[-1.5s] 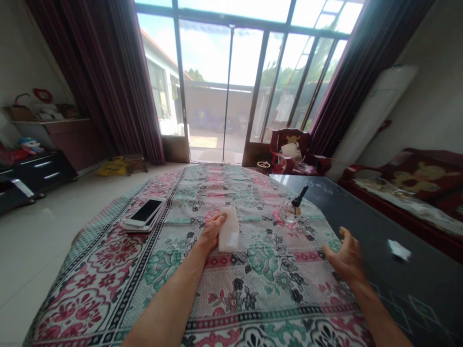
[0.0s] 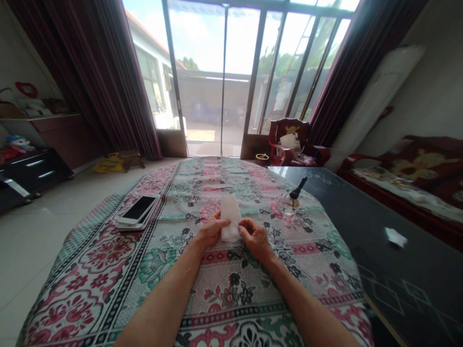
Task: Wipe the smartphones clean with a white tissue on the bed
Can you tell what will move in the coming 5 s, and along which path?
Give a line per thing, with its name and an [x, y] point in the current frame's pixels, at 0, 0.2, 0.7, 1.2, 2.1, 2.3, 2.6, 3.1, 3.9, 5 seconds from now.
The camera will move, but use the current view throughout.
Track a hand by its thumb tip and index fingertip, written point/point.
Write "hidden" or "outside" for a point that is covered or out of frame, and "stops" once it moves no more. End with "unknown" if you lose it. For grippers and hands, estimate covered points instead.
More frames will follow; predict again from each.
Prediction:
left hand: [232, 224]/[233, 211] [233, 224]/[234, 210] [236, 222]/[235, 212] [237, 222]/[236, 214] [235, 220]/[234, 211] [236, 221]/[235, 211] [227, 217]/[227, 206] [225, 216]/[224, 205] [225, 217]/[225, 207] [229, 226]/[229, 203]
right hand: [241, 227]/[239, 227] [245, 224]/[243, 223] [243, 229]/[238, 229] [246, 227]/[243, 228] [243, 229]/[241, 230] [246, 229]/[244, 231] [263, 221]/[258, 226] [261, 217]/[257, 228] [347, 244]/[355, 237] [237, 213]/[232, 210]

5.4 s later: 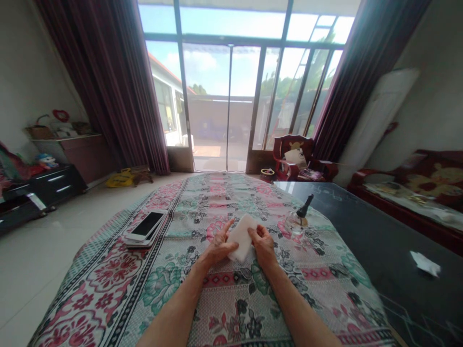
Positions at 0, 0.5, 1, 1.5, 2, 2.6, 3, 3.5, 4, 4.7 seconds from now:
small white smartphone: [147, 225] [147, 225] [156, 219] [149, 222] [154, 222] [210, 227] [221, 230] stops
left hand: [239, 246]/[234, 221] [239, 254]/[243, 231] [163, 220]/[158, 209] [152, 230]/[144, 221] [160, 232]/[151, 220] [216, 235]/[208, 223] [226, 238]/[217, 226] [247, 260]/[242, 244] [227, 243]/[235, 238] [233, 253]/[240, 253]
right hand: [249, 227]/[251, 225] [250, 229]/[254, 224] [250, 223]/[246, 218] [177, 233]/[177, 225] [162, 225]/[165, 219] unknown

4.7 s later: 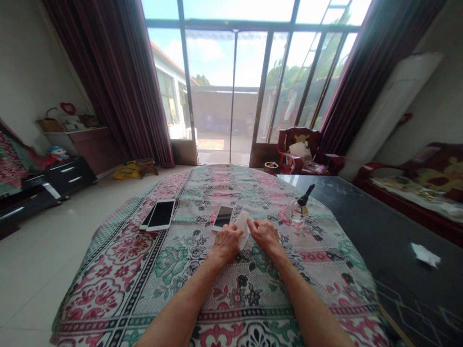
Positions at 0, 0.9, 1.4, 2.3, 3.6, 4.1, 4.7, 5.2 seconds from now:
white tissue: [243, 227] [244, 221] [242, 218] [252, 220] [240, 213] [219, 214] [220, 203] [224, 220]
left hand: [236, 237]/[242, 238] [245, 245]/[243, 242] [238, 236]/[244, 234] [230, 225]/[221, 210] [229, 228]/[219, 221] stops
right hand: [250, 220]/[253, 228] [250, 222]/[251, 219] [248, 215]/[249, 219] [261, 210]/[256, 209] [223, 212]/[220, 217] [223, 214]/[220, 219] [221, 204]/[221, 209] [228, 221]/[225, 225]

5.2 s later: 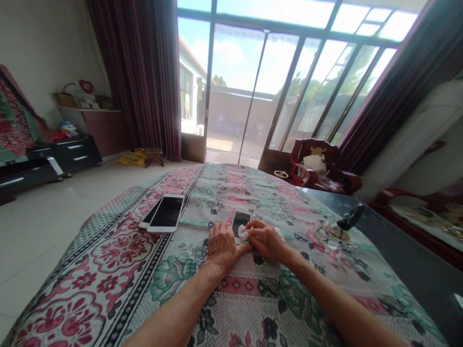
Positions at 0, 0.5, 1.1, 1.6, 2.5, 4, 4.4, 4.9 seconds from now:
white tissue: [244, 232] [245, 209] [234, 223] [238, 215] [239, 214] [249, 210] [248, 236] [235, 236]
left hand: [250, 244]/[233, 230] [249, 244]/[233, 230] [241, 245]/[234, 238] [231, 242]/[236, 237] [232, 240]/[235, 235] [238, 241]/[236, 226] [238, 242]/[237, 227] [235, 239]/[237, 232]
right hand: [248, 235]/[244, 238] [246, 211]/[243, 216] [239, 226]/[236, 232] [239, 216]/[237, 222] [241, 219]/[239, 224] [250, 212]/[247, 215] [252, 240]/[246, 241] [239, 240]/[236, 244]

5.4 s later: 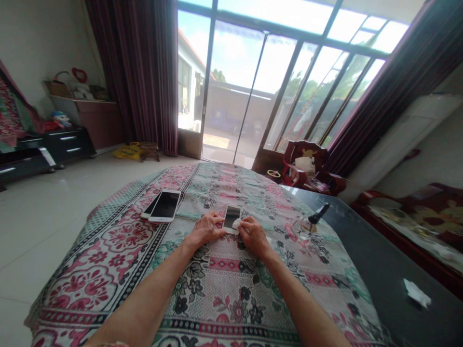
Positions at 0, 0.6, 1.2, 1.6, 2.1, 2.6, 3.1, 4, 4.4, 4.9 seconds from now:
white tissue: [237, 224] [240, 206] [224, 204] [237, 204] [234, 208] [232, 226] [229, 207] [222, 221] [228, 224] [240, 219]
left hand: [225, 231]/[224, 221] [226, 229]/[225, 220] [226, 230]/[225, 225] [226, 229]/[224, 227] [227, 229]/[225, 226] [227, 230]/[226, 224] [225, 228]/[225, 225] [224, 228]/[224, 213] [224, 229]/[226, 218] [228, 221]/[227, 219]
right hand: [240, 226]/[236, 228] [240, 206]/[237, 211] [226, 203]/[224, 208] [237, 205]/[235, 209] [237, 209]/[233, 211] [236, 230]/[231, 232] [230, 207]/[229, 213] [227, 225]/[224, 227] [231, 228]/[229, 232] [243, 222]/[238, 223]

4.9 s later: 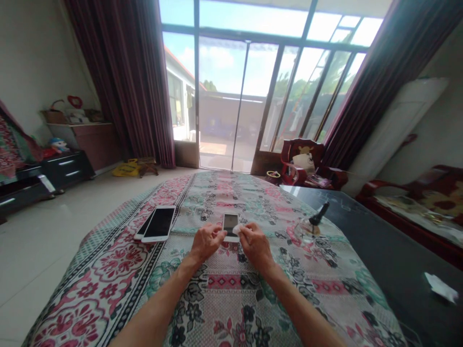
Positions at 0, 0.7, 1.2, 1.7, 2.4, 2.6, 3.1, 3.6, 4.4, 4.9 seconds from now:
white tissue: [237, 229] [220, 247] [225, 237] [227, 230] [230, 221] [226, 227] [231, 218] [229, 220] [228, 229] [230, 213]
left hand: [225, 233]/[225, 231] [222, 233]/[215, 219] [228, 246]/[225, 233] unknown
right hand: [240, 232]/[236, 233] [243, 236]/[242, 234] [237, 242]/[238, 235] [236, 242]/[236, 235] [236, 241]/[238, 236] [239, 240]/[238, 234] [238, 239]/[237, 234] [237, 239]/[237, 234] [238, 236]/[237, 231] [238, 235]/[238, 232]

